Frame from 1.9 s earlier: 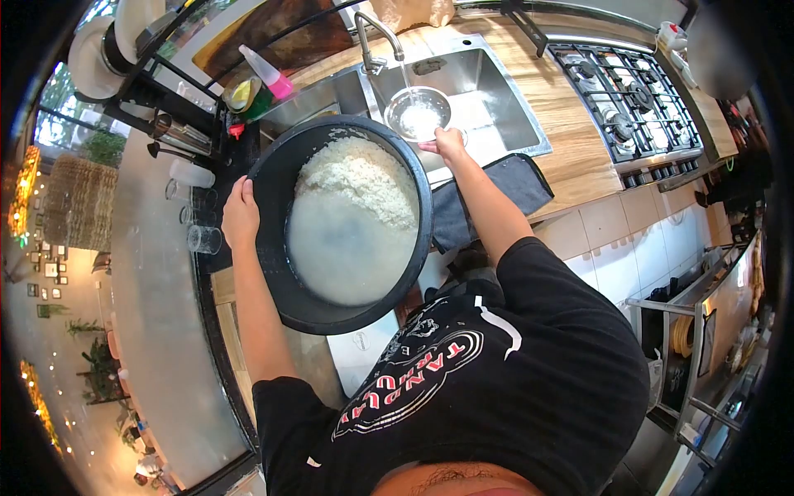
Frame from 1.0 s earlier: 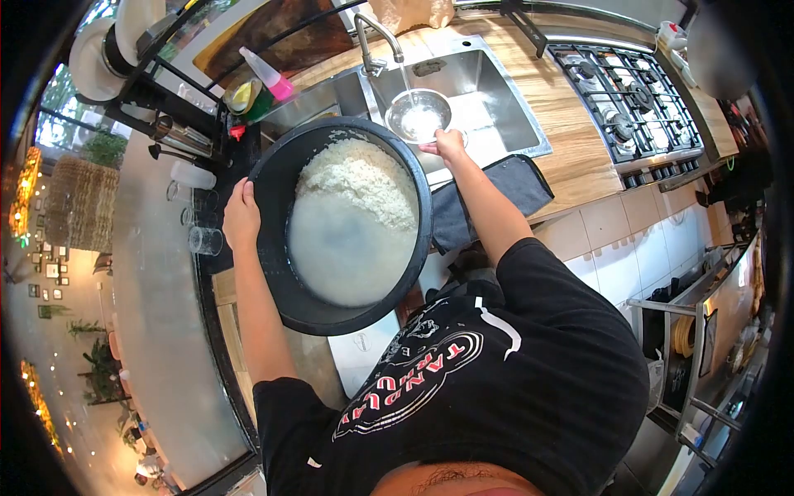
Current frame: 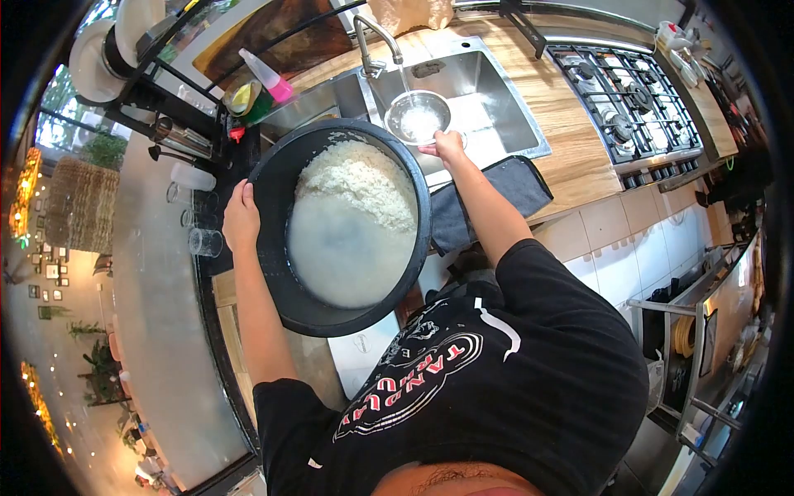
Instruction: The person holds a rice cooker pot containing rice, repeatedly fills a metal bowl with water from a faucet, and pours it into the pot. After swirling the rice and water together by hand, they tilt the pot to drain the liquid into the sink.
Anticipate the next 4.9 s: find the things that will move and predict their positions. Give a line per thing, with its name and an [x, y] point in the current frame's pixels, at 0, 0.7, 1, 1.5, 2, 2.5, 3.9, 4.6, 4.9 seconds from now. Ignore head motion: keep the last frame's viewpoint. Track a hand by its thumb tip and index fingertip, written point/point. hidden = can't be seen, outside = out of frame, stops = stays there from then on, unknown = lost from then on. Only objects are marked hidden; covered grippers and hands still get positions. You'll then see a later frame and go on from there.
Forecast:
black rice cooker pot: hidden hidden [340, 228] [340, 228] [343, 228] [346, 227] [355, 245] [342, 227] [347, 226]
stainless steel bowl: [417, 118] [418, 118] [417, 119] [417, 116] [439, 108] [447, 69] hidden [415, 98] [409, 113]
right hand: [436, 128]/[435, 134] [436, 128]/[434, 133] [436, 128]/[433, 133] [437, 129]/[434, 133] [460, 121]/[456, 127] [484, 78]/[482, 86] [354, 156]/[327, 134] [433, 107]/[432, 110] [426, 128]/[427, 134]

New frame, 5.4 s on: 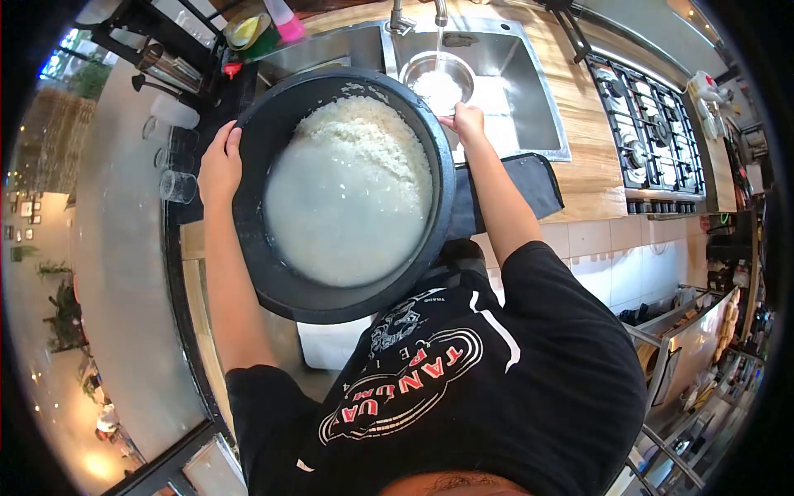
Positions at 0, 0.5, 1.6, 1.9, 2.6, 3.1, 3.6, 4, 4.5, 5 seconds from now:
stainless steel bowl: [437, 83] [438, 83] [444, 88] [444, 88] [443, 87] [442, 88] [447, 87] [505, 82] [503, 68] [344, 132]
right hand: [458, 99]/[451, 106] [458, 99]/[453, 105] [463, 104]/[459, 109] [463, 102]/[458, 109] [462, 104]/[457, 110] [462, 103]/[458, 110] [466, 104]/[462, 108] [528, 100]/[522, 103] [553, 90]/[548, 96] [393, 121]/[387, 93]

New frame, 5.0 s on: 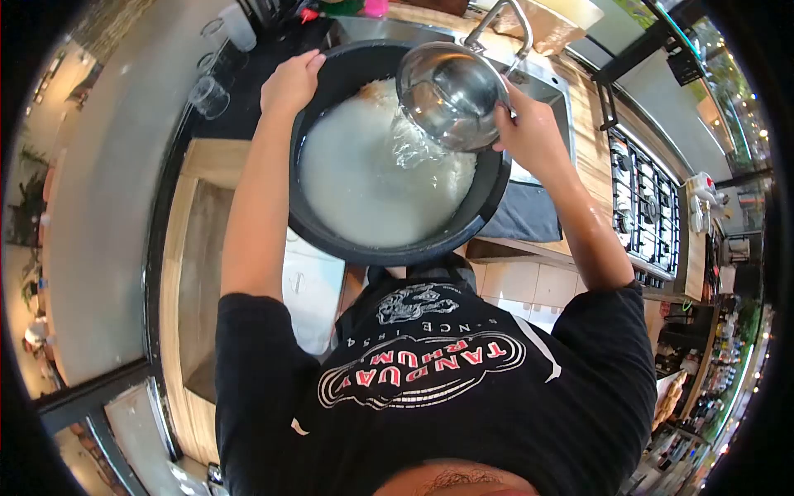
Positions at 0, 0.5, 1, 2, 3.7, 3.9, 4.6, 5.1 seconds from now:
black rice cooker pot: [397, 156] [391, 154] [391, 152] [390, 357] [333, 495] outside outside outside
stainless steel bowl: [452, 97] [557, 89] [595, 172] hidden hidden hidden hidden hidden
left hand: [321, 54]/[314, 50] [303, 58]/[303, 46] [270, 209]/[277, 196] [340, 467]/[335, 453] outside outside outside outside
right hand: [500, 106]/[498, 85] [588, 130]/[595, 115] [601, 185]/[602, 191] [430, 219]/[390, 200] [485, 54]/[476, 48] [475, 52]/[476, 38] [292, 479]/[281, 468] [268, 491]/[268, 488]

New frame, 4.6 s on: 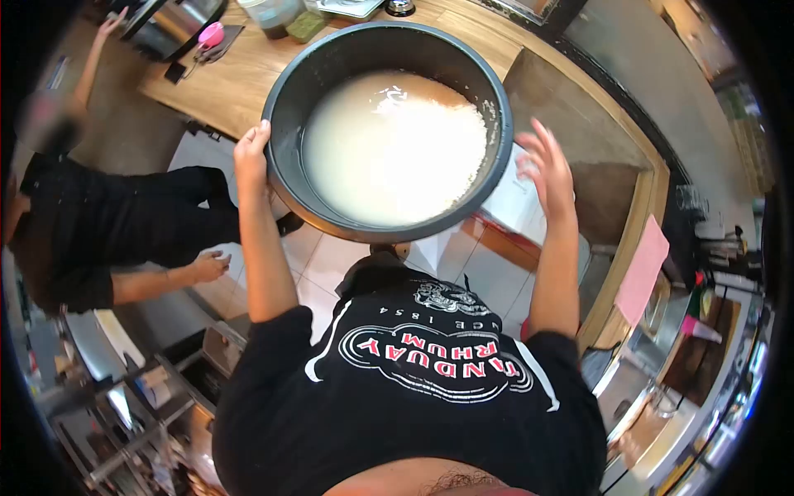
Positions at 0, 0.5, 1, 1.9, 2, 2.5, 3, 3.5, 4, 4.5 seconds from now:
black rice cooker pot: [387, 133] [362, 128] [309, 143] [298, 162] [306, 160] [342, 121] [335, 97] [329, 96] [331, 102] [343, 99]
left hand: [265, 118]/[277, 127] [232, 126]/[252, 123] [160, 138]/[179, 135] [137, 175]/[155, 165] [151, 176]/[166, 166] [224, 111]/[240, 108] [242, 71]/[258, 78] [255, 45]/[269, 57] [249, 61]/[261, 70] [238, 81]/[257, 87]
right hand: [550, 138]/[535, 124] [484, 71]/[473, 70] [430, 71]/[419, 70] [405, 74]/[395, 75] [413, 70]/[405, 70] [454, 72]/[454, 69] [455, 64]/[458, 63] [464, 81]/[465, 82] [456, 77]/[449, 84] [465, 60]/[451, 72]

